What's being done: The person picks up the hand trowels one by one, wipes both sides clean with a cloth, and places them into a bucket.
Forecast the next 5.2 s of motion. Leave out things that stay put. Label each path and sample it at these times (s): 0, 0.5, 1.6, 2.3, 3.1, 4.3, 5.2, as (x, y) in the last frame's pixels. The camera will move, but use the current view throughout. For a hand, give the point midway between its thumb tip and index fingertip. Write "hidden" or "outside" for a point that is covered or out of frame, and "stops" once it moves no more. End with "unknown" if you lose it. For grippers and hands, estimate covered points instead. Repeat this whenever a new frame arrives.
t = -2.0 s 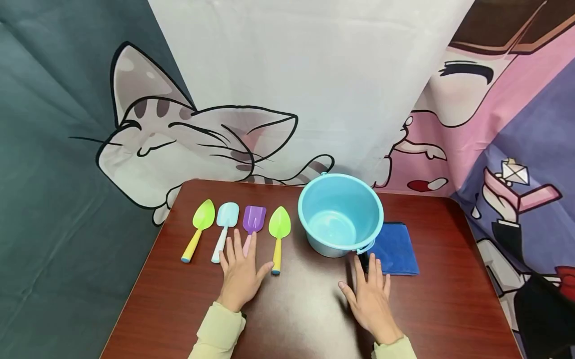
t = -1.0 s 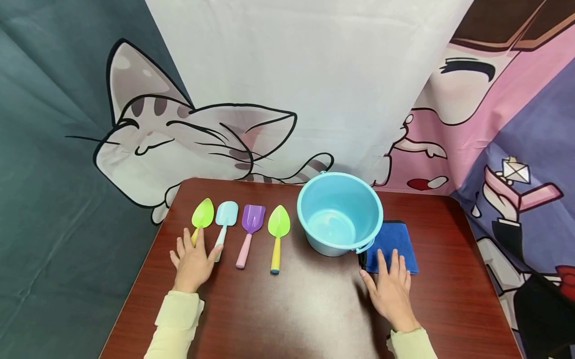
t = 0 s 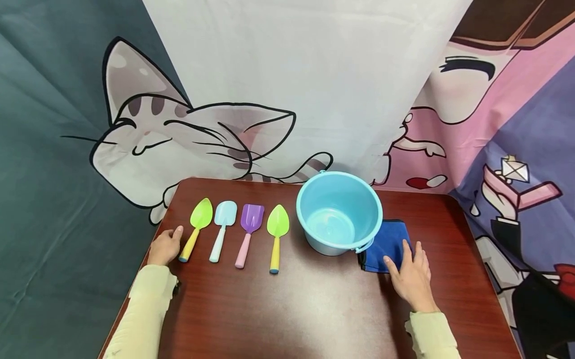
green trowel with yellow handle: (198, 226) (198, 226) (198, 226) (197, 225) (198, 224) (209, 218) (235, 238)
blue cloth: (387, 246) (387, 246) (387, 246) (387, 247) (390, 244) (415, 243) (407, 264)
left hand: (172, 230) (174, 235) (182, 241) (183, 239) (188, 237) (199, 237) (222, 258)
right hand: (397, 250) (409, 248) (413, 253) (406, 253) (411, 244) (436, 240) (425, 263)

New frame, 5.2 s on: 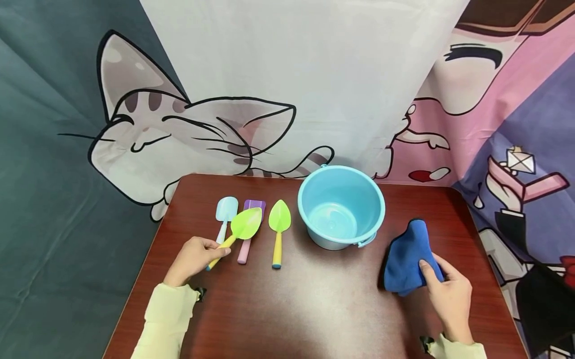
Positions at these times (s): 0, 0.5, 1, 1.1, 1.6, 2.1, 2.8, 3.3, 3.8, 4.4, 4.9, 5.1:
green trowel with yellow handle: (236, 235) (249, 248) (263, 257) (266, 259) (279, 265) (288, 271) (298, 276) (300, 278) (294, 282) (295, 281) stops
blue cloth: (411, 259) (394, 272) (374, 286) (372, 288) (351, 288) (341, 284) (329, 279) (326, 272) (322, 270) (325, 267) (329, 267) (331, 267)
left hand: (224, 254) (237, 264) (250, 276) (252, 279) (262, 287) (271, 293) (280, 296) (285, 297) (285, 296) (285, 297) stops
right hand: (428, 257) (411, 270) (384, 280) (381, 282) (358, 278) (347, 278) (324, 276) (307, 281) (301, 287) (306, 286) (318, 285) (322, 286)

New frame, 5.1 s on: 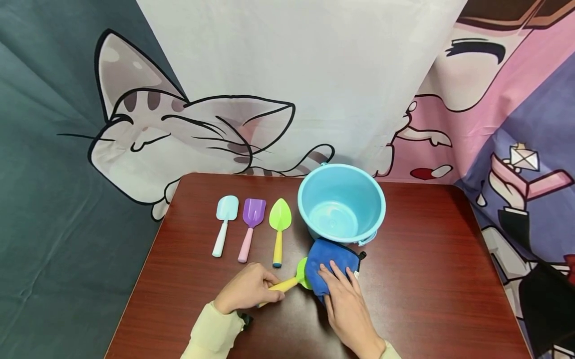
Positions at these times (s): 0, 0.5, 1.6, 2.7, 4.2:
blue cloth: (332, 266) (331, 273) (326, 267) (332, 272) (349, 279)
right hand: (322, 285) (338, 282) (324, 283) (316, 295) (359, 278)

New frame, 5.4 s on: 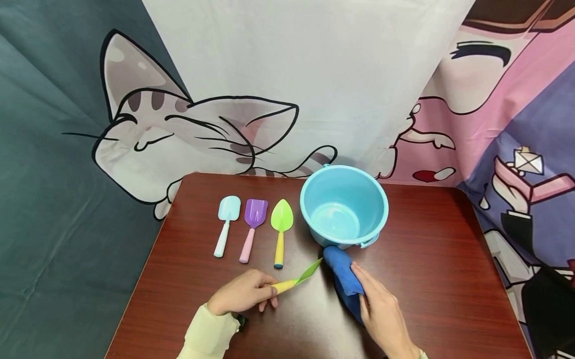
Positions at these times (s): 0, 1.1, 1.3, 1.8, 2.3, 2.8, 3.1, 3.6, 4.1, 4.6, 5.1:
blue cloth: (346, 279) (326, 273) (320, 273) (319, 277) (322, 278) (333, 279) (337, 279) (349, 283) (338, 275) (324, 276) (327, 272)
left hand: (277, 298) (284, 300) (286, 298) (289, 296) (289, 296) (287, 298) (283, 298) (280, 297) (286, 297) (292, 296) (291, 297)
right hand: (358, 281) (335, 281) (325, 285) (307, 298) (311, 298) (331, 287) (336, 286) (355, 280) (346, 285) (316, 294) (319, 289)

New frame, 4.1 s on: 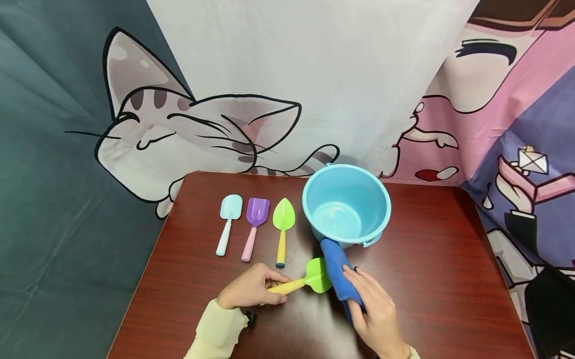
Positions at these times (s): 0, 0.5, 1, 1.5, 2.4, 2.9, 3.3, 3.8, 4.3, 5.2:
green trowel with yellow handle: (305, 281) (301, 284) (306, 283) (299, 283) (285, 226) (309, 208) (318, 208) (326, 223) (332, 217) (342, 206)
blue cloth: (341, 274) (327, 275) (330, 272) (347, 281) (357, 286) stops
left hand: (288, 296) (294, 295) (293, 296) (281, 298) (272, 237) (300, 215) (311, 212) (317, 217) (325, 213) (298, 208)
right hand: (349, 284) (318, 294) (322, 288) (347, 276) (362, 277) stops

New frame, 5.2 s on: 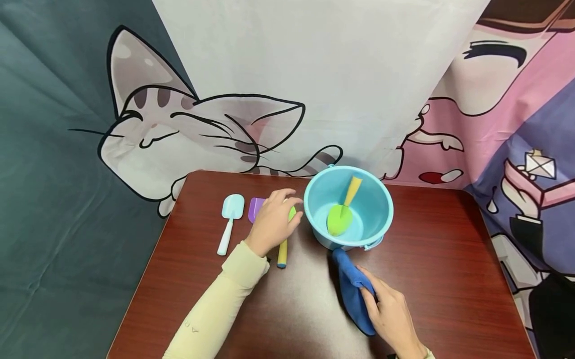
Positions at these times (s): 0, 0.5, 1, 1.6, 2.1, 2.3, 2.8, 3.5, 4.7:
light blue toy shovel: (230, 222) (230, 222) (230, 222) (231, 221) (231, 222) (231, 222) (229, 220) (228, 219) (287, 267)
left hand: (300, 209) (255, 222) (223, 230) (223, 235) (227, 239) (227, 238) (225, 233) (221, 233) (267, 285)

